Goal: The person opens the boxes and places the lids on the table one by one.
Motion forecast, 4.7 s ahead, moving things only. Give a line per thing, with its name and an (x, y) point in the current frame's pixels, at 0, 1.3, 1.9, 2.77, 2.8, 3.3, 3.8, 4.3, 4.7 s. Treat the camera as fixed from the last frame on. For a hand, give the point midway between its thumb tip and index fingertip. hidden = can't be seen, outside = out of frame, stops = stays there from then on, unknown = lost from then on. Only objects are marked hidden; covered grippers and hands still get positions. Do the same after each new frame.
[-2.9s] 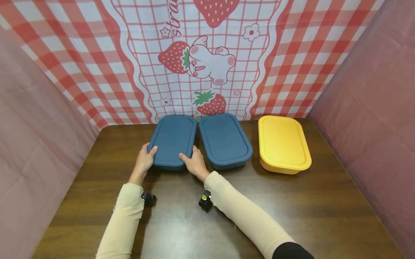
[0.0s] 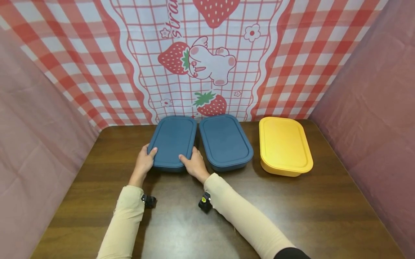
blue lid: (173, 141) (172, 141) (168, 139) (160, 138) (160, 138) (154, 139) (149, 141) (144, 142) (140, 143)
blue box base: (174, 150) (172, 149) (168, 148) (161, 147) (160, 147) (155, 148) (150, 149) (145, 150) (141, 151)
left hand: (158, 146) (157, 145) (152, 142) (145, 142) (144, 142) (139, 144) (133, 145) (127, 146) (123, 147)
right hand: (192, 150) (190, 149) (185, 149) (176, 149) (176, 149) (171, 150) (166, 152) (162, 154) (158, 154)

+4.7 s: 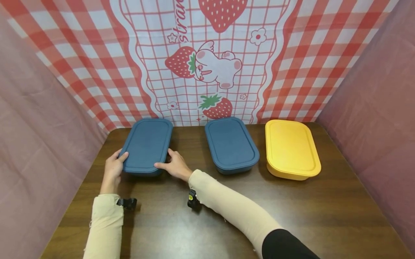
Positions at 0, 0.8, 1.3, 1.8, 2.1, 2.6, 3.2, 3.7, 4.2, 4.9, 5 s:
left hand: (131, 149) (131, 151) (132, 151) (131, 152) (130, 152) (129, 153) (135, 156) (147, 164) (152, 170) stops

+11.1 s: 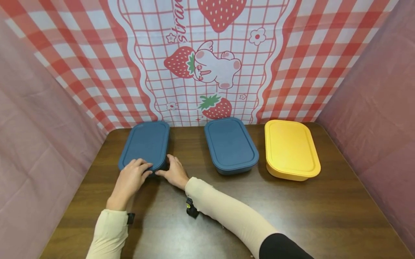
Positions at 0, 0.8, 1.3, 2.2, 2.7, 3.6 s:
blue lid: (145, 145) (145, 145) (144, 145) (142, 140) (140, 137) (133, 133)
left hand: (157, 168) (156, 167) (155, 165) (148, 161) (144, 159) (129, 155)

